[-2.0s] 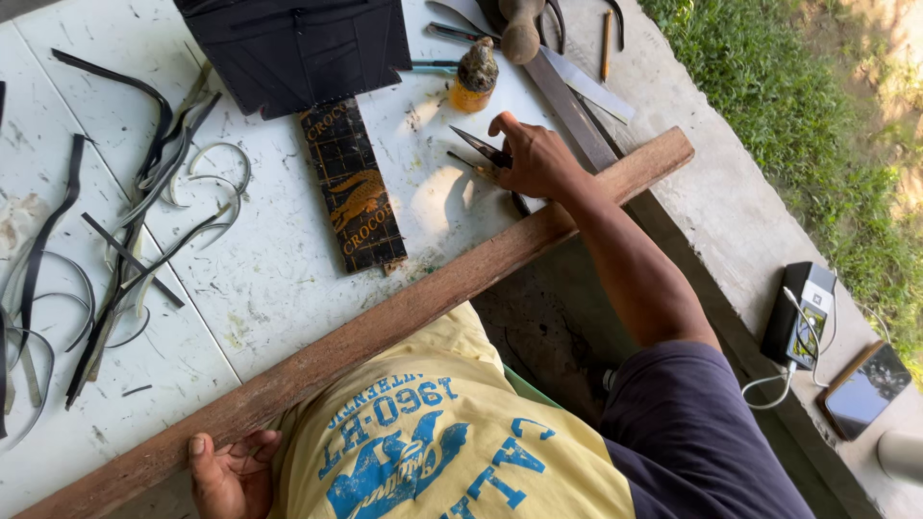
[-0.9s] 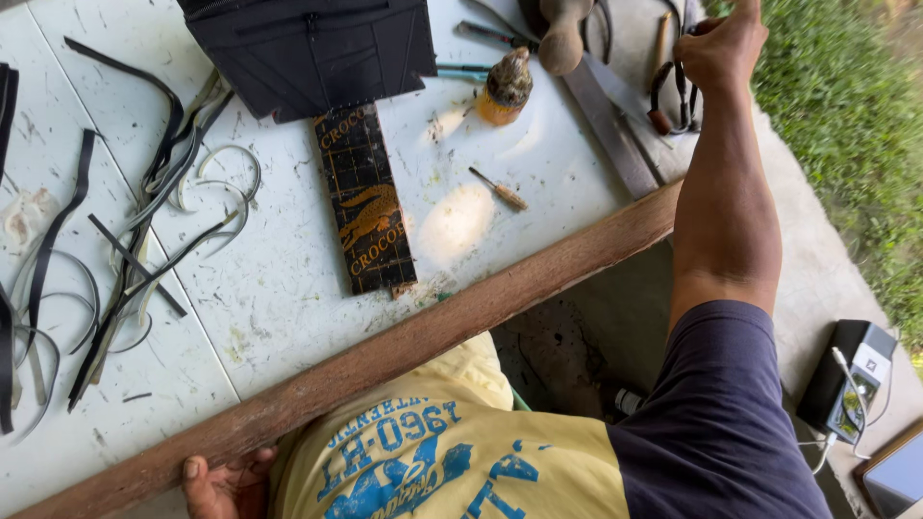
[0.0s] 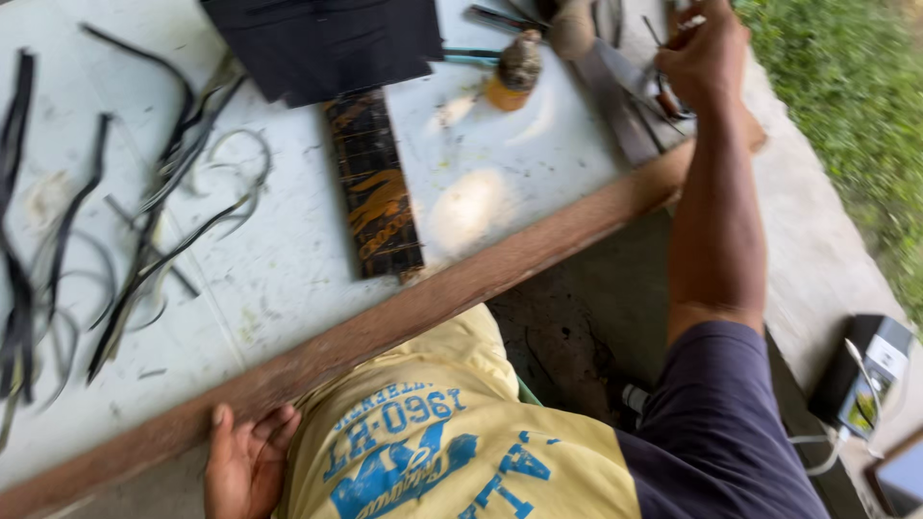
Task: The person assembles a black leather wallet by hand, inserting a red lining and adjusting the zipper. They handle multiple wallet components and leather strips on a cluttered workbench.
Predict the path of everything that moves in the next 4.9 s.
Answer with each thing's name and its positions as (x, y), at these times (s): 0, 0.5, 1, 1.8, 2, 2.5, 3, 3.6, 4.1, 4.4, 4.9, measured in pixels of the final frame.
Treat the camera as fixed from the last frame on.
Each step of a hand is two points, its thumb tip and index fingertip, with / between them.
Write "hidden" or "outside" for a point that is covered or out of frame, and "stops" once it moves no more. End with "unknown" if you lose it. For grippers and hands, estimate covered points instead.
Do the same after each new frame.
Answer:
long wooden plank: (353, 339) (358, 334) (367, 330) (353, 356) (343, 362) (323, 364) (348, 346) (328, 373) stops
black and orange crocodile-print box: (372, 183) (372, 183) (372, 183) (372, 183) (372, 183) (372, 183) (372, 183) (324, 190) (293, 225) stops
left hand: (218, 409)/(268, 397) (220, 400)/(274, 403) (247, 401)/(289, 391) (307, 420)/(260, 382) (315, 407)/(261, 360) (303, 406)/(255, 359) (323, 413)/(263, 343) (282, 297)/(246, 225) (33, 232)/(114, 122) outside outside
right hand: (665, 52)/(684, 16) (560, 281)/(551, 194) (558, 262)/(558, 191) (594, 282)/(607, 220) (672, 233)/(604, 216) (526, 196)/(480, 199) (450, 250)/(445, 182) (364, 281)/(343, 211) (259, 341)/(228, 300) (219, 373)/(172, 329) (220, 434)/(128, 368)

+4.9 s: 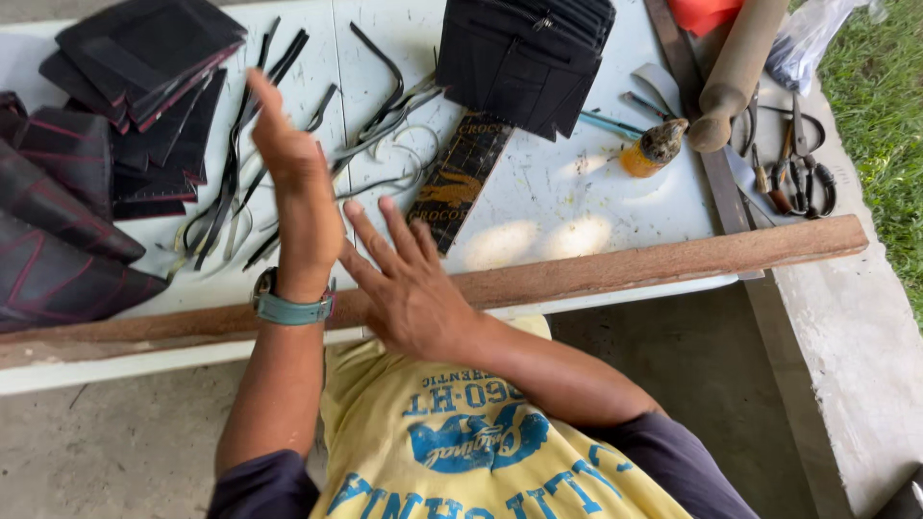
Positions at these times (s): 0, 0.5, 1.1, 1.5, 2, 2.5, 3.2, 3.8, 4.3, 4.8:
left hand: (325, 159)/(284, 93) (323, 182)/(346, 155) (366, 156)/(362, 119) (454, 167)/(451, 143) (454, 135)/(471, 107) (433, 143)/(455, 101) (333, 76)/(351, 51) (569, 11)/outside (575, 28)/outside (576, 27)/outside
right hand: (371, 303)/(344, 230) (393, 253)/(365, 204) (392, 254)/(392, 169) (458, 256)/(450, 237) (483, 215)/(481, 215) (494, 208)/(484, 190) (422, 306)/(427, 235) outside outside outside

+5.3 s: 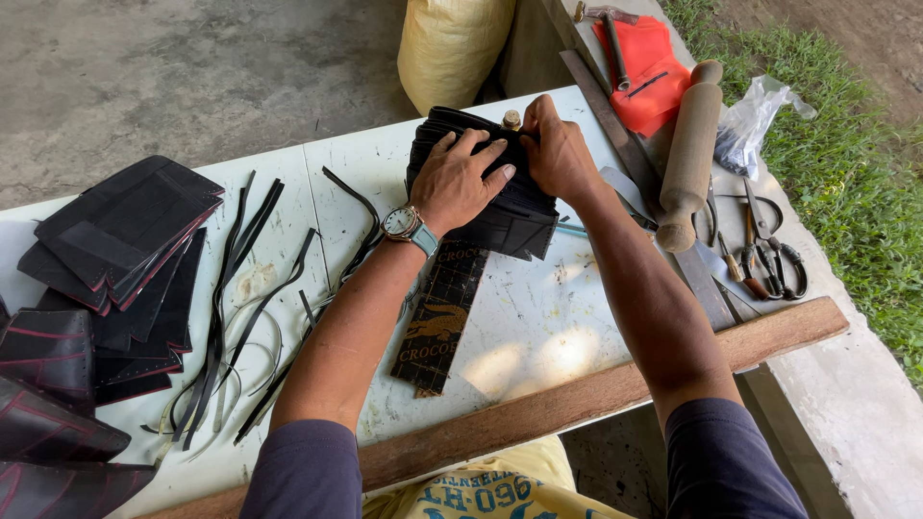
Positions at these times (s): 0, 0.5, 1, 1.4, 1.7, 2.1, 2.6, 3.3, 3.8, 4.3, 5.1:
black leather zip wallet: hidden hidden hidden hidden hidden hidden hidden hidden (487, 152) (474, 144) (712, 143)
stack of black leather wallets: (486, 183) (486, 183) (486, 183) (486, 183) (486, 183) (486, 183) (486, 183) (476, 193) (470, 208) (464, 209) (466, 217)
left hand: (511, 169)/(502, 143) (508, 171)/(500, 144) (504, 167)/(493, 135) (500, 167)/(490, 144) (499, 166)/(488, 146) (498, 169)/(487, 152) (493, 176)/(483, 134) (491, 168)/(483, 128) (482, 163)/(491, 122) (479, 171)/(492, 120) (482, 172)/(488, 123)
right hand: (526, 140)/(534, 123) (526, 131)/(531, 99) (508, 121)/(510, 90) (506, 145)/(518, 100) (517, 154)/(520, 101) (518, 155)/(519, 124) (514, 159)/(518, 130) (507, 164)/(508, 119) (506, 162)/(507, 121) (506, 163)/(509, 141) (796, 198)/(825, 153)

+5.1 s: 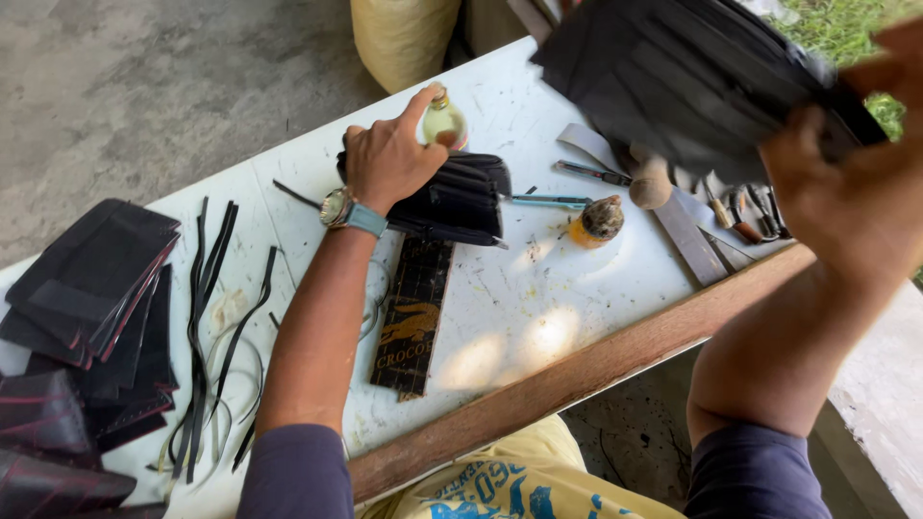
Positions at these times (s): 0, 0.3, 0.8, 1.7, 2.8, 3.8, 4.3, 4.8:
black leather zip wallet: (692, 79) (654, 242) (607, 263) (600, 251) (623, 248) (537, 241) (434, 334) (429, 353)
stack of black leather wallets: (430, 196) (436, 195) (438, 186) (436, 174) (448, 170) (445, 185) stops
left hand: (438, 143)/(435, 82) (430, 151)/(434, 85) (438, 125)/(440, 82) (400, 68)/(390, 79) (442, 200)/(409, 113) (427, 299)/(420, 237) (404, 371)/(385, 326) (395, 390)/(385, 348)
right hand: (800, 136)/(835, 79) (745, 238)/(794, 191) (667, 255)/(682, 210) (665, 246)/(681, 197) (704, 242)/(729, 198) (647, 275)/(673, 226) (555, 326)/(551, 310) (555, 368)/(565, 367)

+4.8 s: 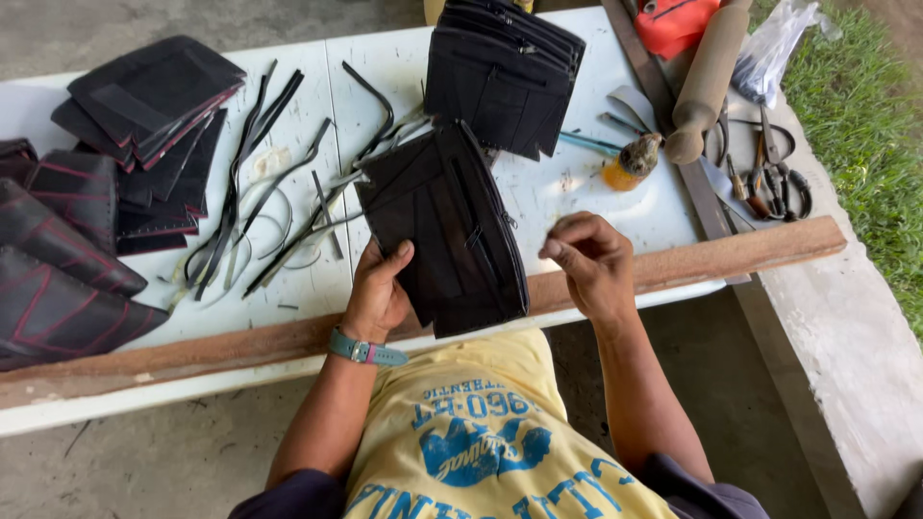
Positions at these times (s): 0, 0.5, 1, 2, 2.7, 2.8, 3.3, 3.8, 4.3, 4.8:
black leather zip wallet: (444, 228) (411, 226) (380, 223) (397, 226) (511, 260) (514, 267) (532, 301) (527, 310) (536, 307) (528, 314)
left hand: (409, 248)/(408, 215) (371, 250)/(369, 218) (343, 250)/(343, 216) (367, 257)/(353, 216) (462, 290)/(459, 270) (458, 293)/(455, 264) (489, 306)/(485, 259) (448, 328)/(485, 284) (309, 221)/(347, 237) (461, 319)/(514, 290)
right hand: (550, 248)/(559, 247) (601, 260)/(619, 216) (520, 307)/(530, 221) (488, 229)/(484, 222) (531, 287)/(529, 257) (576, 304)/(550, 274) (546, 292)/(532, 262) (541, 284)/(529, 258) (529, 277)/(517, 255) (520, 286)/(507, 268)

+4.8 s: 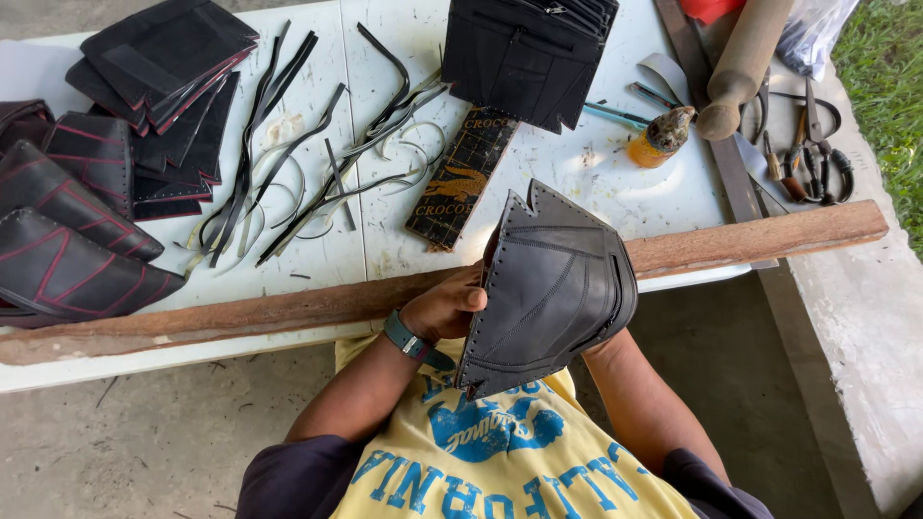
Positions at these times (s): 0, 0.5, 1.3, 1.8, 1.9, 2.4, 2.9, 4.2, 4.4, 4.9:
black leather zip wallet: (545, 293) (526, 316) (517, 280) (517, 268) (518, 255) (500, 233) (486, 252) (487, 205) (490, 200) (485, 216)
left hand: (477, 294)/(532, 268) (426, 264)/(506, 267) (550, 281)/(537, 277) (528, 254)/(518, 259) (514, 247)/(504, 241) (506, 229)/(500, 211) (473, 255)/(458, 225) (501, 181)/(477, 117) (500, 189)/(480, 126) (485, 167)/(485, 109)
right hand: (539, 264)/(526, 246) (530, 269)/(516, 253) (559, 251)/(559, 214) (551, 257)/(545, 256) (547, 254)/(546, 252) (525, 218)/(524, 221) (507, 226)/(501, 220) (508, 208)/(511, 164) (520, 194)/(512, 171) (504, 204)/(509, 202)

